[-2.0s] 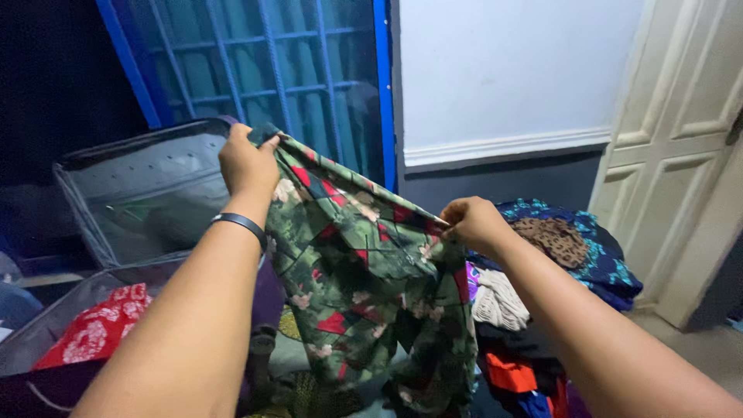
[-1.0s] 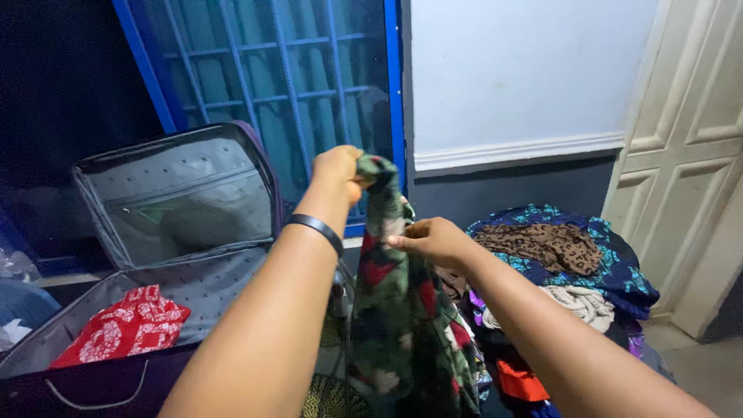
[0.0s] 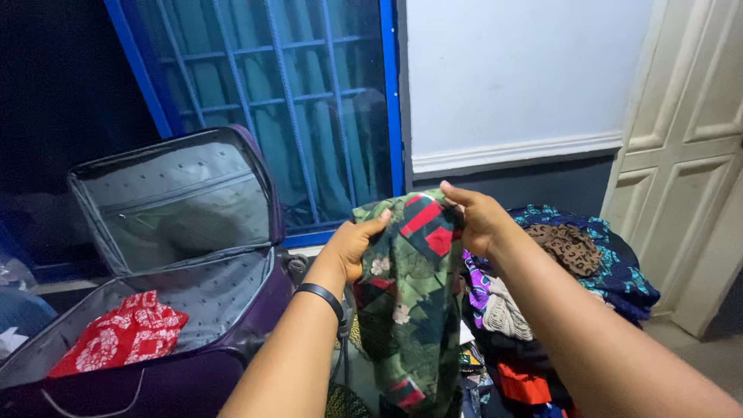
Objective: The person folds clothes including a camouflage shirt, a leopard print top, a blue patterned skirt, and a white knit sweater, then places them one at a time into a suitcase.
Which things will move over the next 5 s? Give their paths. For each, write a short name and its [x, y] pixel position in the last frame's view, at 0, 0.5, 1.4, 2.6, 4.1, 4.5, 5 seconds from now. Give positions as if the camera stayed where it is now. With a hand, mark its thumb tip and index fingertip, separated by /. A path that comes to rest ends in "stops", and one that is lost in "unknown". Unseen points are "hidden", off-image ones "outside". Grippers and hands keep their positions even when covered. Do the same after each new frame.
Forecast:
green floral camouflage garment: [410, 296] [409, 288] [397, 294] [418, 285] [420, 245] [417, 266] [412, 290]
left hand: [389, 212]/[398, 218] [361, 193]/[383, 198] [364, 205]/[376, 215] [389, 209]/[396, 209] [386, 214]/[392, 205] [382, 214]/[387, 250] [399, 217]/[404, 219]
right hand: [445, 185]/[433, 200] [437, 201]/[425, 201] [440, 209]/[440, 197] [447, 201]/[432, 207] [439, 213]/[439, 199] [438, 196]/[432, 190] [412, 208]/[403, 212]

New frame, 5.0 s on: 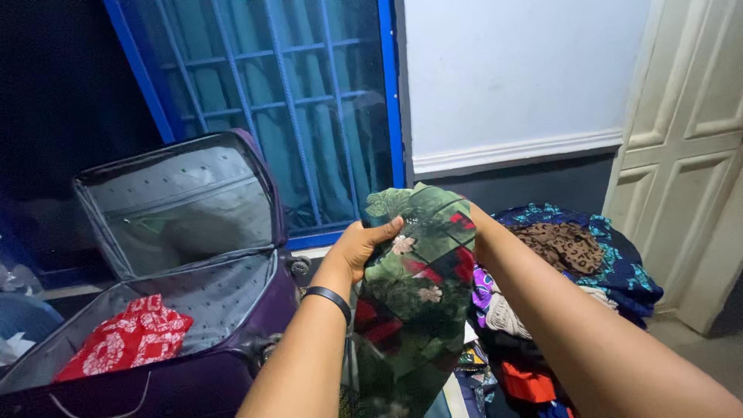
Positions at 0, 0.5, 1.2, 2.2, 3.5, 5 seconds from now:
green floral camouflage garment: [413, 290] [401, 280] [398, 274] [400, 367] [397, 354] [398, 352]
left hand: [399, 218]/[404, 219] [377, 200]/[384, 208] [362, 205]/[367, 221] [367, 352]/[363, 372] [381, 339]/[358, 357] [384, 329]/[393, 339]
right hand: [412, 209]/[403, 212] [443, 205]/[423, 207] [418, 219]/[415, 209] [428, 367]/[421, 362] [418, 333]/[440, 341] [416, 324]/[413, 337]

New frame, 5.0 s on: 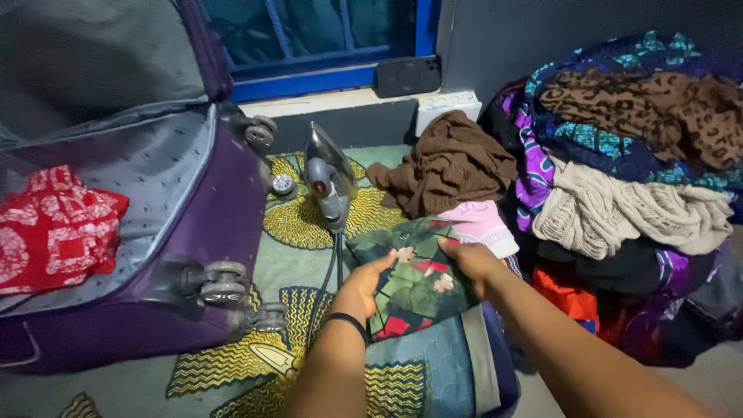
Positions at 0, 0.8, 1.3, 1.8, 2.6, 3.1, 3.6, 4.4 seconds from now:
green floral camouflage garment: [412, 279] [381, 216] [53, 215] outside [50, 177] [155, 200] [165, 206] [148, 218]
left hand: [394, 251]/[405, 260] [341, 174]/[352, 173] [36, 139]/[97, 149] outside [68, 154]/[96, 163] [153, 182]/[160, 198] [149, 186]/[160, 193] [159, 203]/[151, 188]
right hand: [441, 242]/[434, 257] [419, 133]/[392, 155] [186, 89]/[175, 120] outside [114, 131]/[114, 146] [197, 171]/[200, 186] [214, 187]/[211, 197] [158, 206]/[179, 186]

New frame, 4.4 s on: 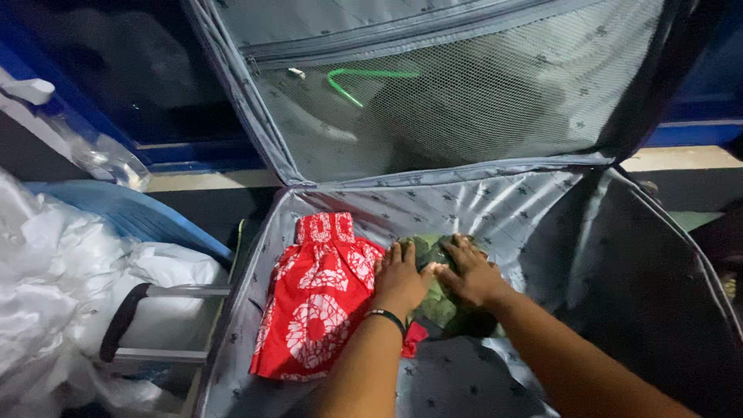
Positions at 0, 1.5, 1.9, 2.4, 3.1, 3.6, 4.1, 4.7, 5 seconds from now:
left hand: [433, 265]/[408, 241] [729, 164]/[653, 188] outside outside outside outside outside outside unknown
right hand: [437, 270]/[446, 241] outside outside unknown

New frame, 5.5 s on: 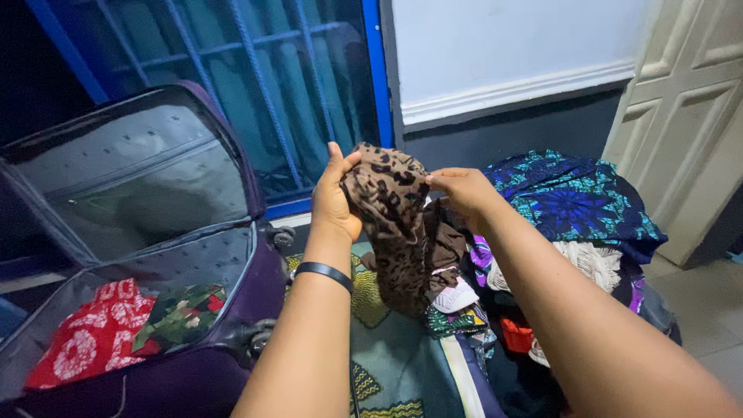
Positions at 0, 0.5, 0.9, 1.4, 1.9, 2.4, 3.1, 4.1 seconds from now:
brown leopard print top: [392, 226] [373, 259] [413, 274] [398, 272] [421, 287] [413, 273] [391, 264] [387, 272]
left hand: [331, 145]/[363, 153] [324, 160]/[335, 152] [348, 193]/[349, 213] [374, 260]/[370, 254] [354, 235]/[353, 242] [388, 252]/[389, 255] [339, 242]/[352, 241] [335, 239]/[335, 240]
right hand: [429, 179]/[424, 181] [387, 217]/[390, 223] [425, 157]/[397, 170] [458, 115]/[432, 114] [466, 140]/[454, 139] [430, 124]/[424, 127] [435, 121]/[422, 112] [468, 122]/[454, 125]

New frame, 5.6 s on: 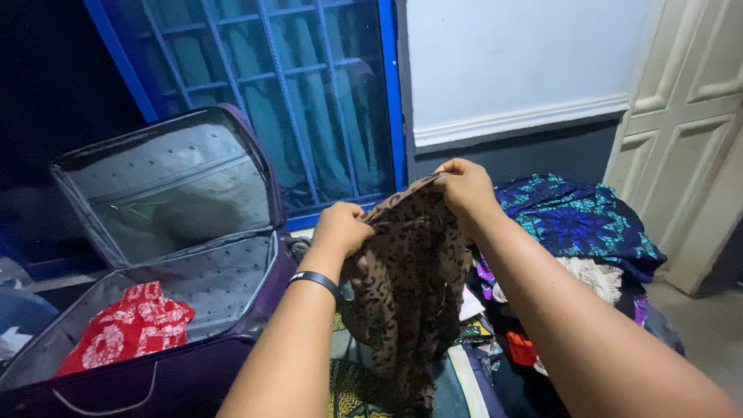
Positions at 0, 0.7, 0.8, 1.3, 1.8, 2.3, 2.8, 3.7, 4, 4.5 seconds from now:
brown leopard print top: [406, 279] [391, 294] [389, 294] [410, 271] [371, 271] [384, 270] [383, 274] [390, 283] [389, 269] [374, 261]
left hand: [371, 231]/[365, 221] [373, 205]/[378, 197] [383, 207]/[387, 205] [352, 232]/[348, 235] [334, 189]/[339, 185] [337, 164]/[346, 170] [316, 163]/[333, 181] [344, 147]/[354, 166] [364, 146]/[350, 139] [342, 145]/[348, 142]
right hand: [434, 184]/[434, 181] [392, 229]/[392, 219] [384, 226]/[378, 220] [409, 178]/[412, 173] [404, 155]/[405, 150] [398, 163]/[390, 145] [406, 175]/[408, 178] [356, 194]/[358, 169] [378, 165]/[358, 147] [366, 202]/[368, 187]

